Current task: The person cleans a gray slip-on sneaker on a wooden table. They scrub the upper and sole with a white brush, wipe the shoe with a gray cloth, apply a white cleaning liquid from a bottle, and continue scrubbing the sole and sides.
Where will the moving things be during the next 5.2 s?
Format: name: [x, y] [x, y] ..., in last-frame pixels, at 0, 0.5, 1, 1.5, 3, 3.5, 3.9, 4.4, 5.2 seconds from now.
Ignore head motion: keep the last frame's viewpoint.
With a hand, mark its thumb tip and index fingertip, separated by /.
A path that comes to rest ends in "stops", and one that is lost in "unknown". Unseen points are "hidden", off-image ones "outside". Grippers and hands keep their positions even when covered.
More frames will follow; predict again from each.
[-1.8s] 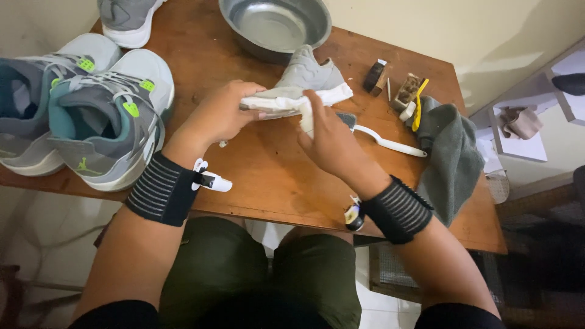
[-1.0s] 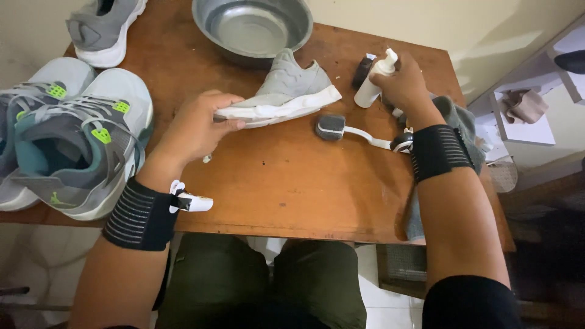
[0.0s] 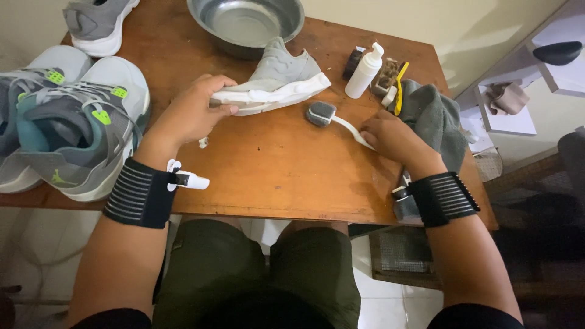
gray slip-on sneaker with white sole: [272, 84] [272, 85] [263, 83] [259, 84] [260, 84] [259, 84] [257, 83] [260, 84] [264, 78]
white brush with gray head: [347, 126] [337, 126] [366, 112] [355, 97] [312, 103] [345, 97] [338, 97] [325, 99] [357, 93]
left hand: [235, 108]/[237, 90] [235, 107]/[237, 91] [220, 102]/[222, 83] [222, 108]/[220, 91] [216, 95]/[200, 93] [218, 97]/[203, 95] [218, 93]/[204, 94] stops
right hand: [359, 134]/[358, 128] [343, 139]/[347, 132] [388, 125]/[379, 115] [367, 107]/[359, 101] [334, 109]/[319, 108] [363, 107]/[351, 102] [355, 105]/[347, 103] [344, 103]/[339, 109] [365, 106]/[360, 103]

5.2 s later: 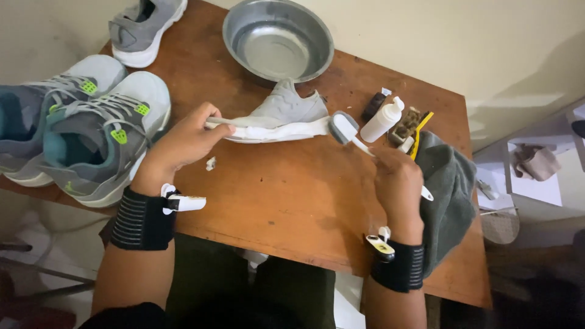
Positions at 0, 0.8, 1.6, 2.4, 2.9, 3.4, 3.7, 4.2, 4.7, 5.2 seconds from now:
white brush with gray head: [366, 149] [339, 145] [345, 143] [363, 145] [314, 146] [343, 145] [302, 147] [362, 143] [339, 144] [352, 144]
right hand: [375, 158]/[370, 154] [352, 153]/[342, 152] [361, 151]/[352, 153] [376, 156]/[368, 152] [332, 153]/[320, 156] [360, 151]/[350, 153] [322, 153]/[312, 154] [375, 154]/[367, 151] [355, 152]/[345, 153] [366, 153]/[359, 150]

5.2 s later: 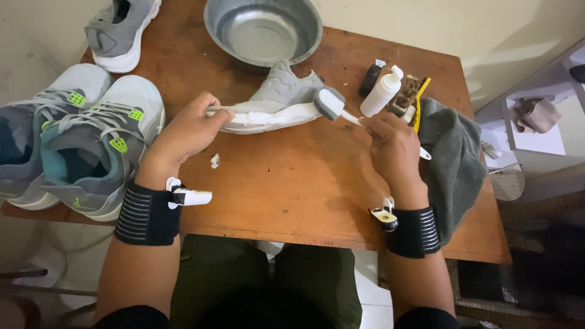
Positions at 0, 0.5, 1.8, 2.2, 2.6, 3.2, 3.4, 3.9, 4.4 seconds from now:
white brush with gray head: [356, 120] [349, 121] [283, 118] [315, 121] [299, 120] [319, 122] [324, 123] [281, 118] [301, 125]
left hand: [225, 111]/[219, 116] [227, 114]/[219, 117] [209, 108]/[219, 117] [211, 105]/[218, 116] [214, 106]/[220, 116] [213, 104]/[220, 114] [214, 104]/[220, 114] [211, 110]/[222, 117] [217, 108]/[222, 115]
right hand: [371, 127]/[363, 125] [364, 128]/[355, 129] [311, 122]/[295, 129] [335, 122]/[321, 126] [321, 124]/[309, 129] [337, 125]/[325, 127] [342, 127]/[333, 130] [307, 126]/[292, 129] [324, 128]/[311, 130]

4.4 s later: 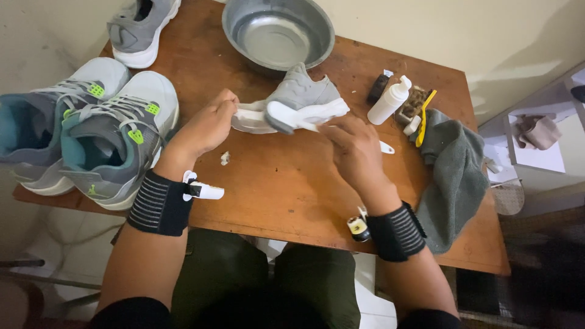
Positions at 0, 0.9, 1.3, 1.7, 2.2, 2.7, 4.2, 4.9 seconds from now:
white brush with gray head: [311, 127] [358, 119] [338, 123] [351, 121] [370, 120] [340, 123] [342, 126] [338, 129]
left hand: [231, 106]/[235, 114] [239, 104]/[240, 112] [246, 104]/[241, 114] [249, 106]/[244, 114] [246, 104]/[243, 112] [246, 105]/[243, 113] stops
right hand: [333, 131]/[321, 133] [376, 125]/[363, 127] [358, 130]/[347, 132] [370, 127]/[359, 131] [385, 130]/[375, 127] [360, 132]/[351, 136] [362, 134]/[352, 133] [358, 137]/[346, 138]

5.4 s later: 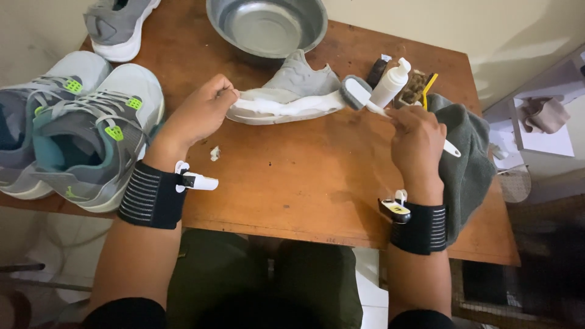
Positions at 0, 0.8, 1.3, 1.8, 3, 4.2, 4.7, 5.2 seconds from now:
white brush with gray head: [382, 111] [378, 114] [379, 115] [379, 119] [364, 116] [351, 115] [382, 113] [363, 113]
right hand: [398, 121]/[388, 117] [391, 126]/[382, 118] [389, 125]/[384, 118] [386, 131]/[382, 121] [383, 122]/[370, 119] [368, 122]/[360, 125] [396, 121]/[387, 115] [379, 120]/[368, 118]

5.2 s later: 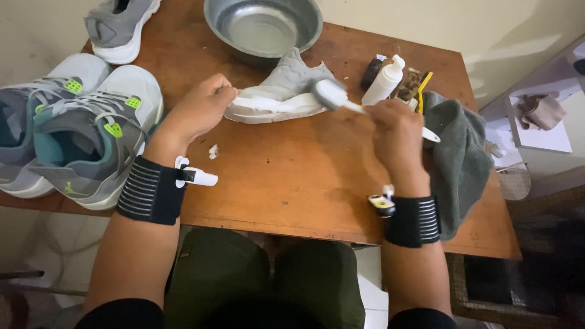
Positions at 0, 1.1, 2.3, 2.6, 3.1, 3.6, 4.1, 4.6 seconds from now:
white brush with gray head: [359, 109] [374, 109] [356, 110] [379, 109] [361, 109] [351, 112] [379, 111] [353, 111]
right hand: [376, 116]/[365, 114] [390, 117]/[380, 115] [375, 117]/[362, 115] [392, 116]/[383, 111] [376, 114]/[366, 113] [369, 118]/[358, 118] [393, 119]/[384, 114] [372, 115]/[360, 115]

